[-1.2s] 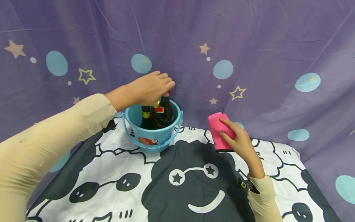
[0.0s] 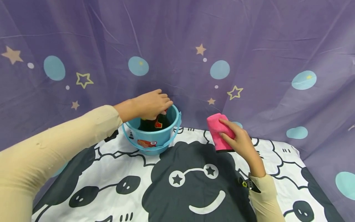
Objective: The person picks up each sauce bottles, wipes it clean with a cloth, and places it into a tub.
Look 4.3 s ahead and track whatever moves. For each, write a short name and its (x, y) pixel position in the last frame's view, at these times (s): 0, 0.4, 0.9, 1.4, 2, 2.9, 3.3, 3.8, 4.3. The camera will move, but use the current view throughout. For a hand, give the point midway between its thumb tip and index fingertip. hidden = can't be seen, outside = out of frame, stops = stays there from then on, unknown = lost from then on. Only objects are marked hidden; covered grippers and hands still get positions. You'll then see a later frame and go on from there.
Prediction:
pink cloth: (220, 132) (220, 132) (221, 131) (218, 128) (217, 135) (216, 141) (216, 142) (213, 144) (211, 145)
left hand: (163, 111) (163, 111) (165, 110) (165, 110) (164, 110) (171, 109) (174, 111) (174, 113) (174, 114)
right hand: (216, 127) (215, 128) (216, 126) (213, 123) (213, 130) (211, 137) (211, 137) (209, 140) (206, 144)

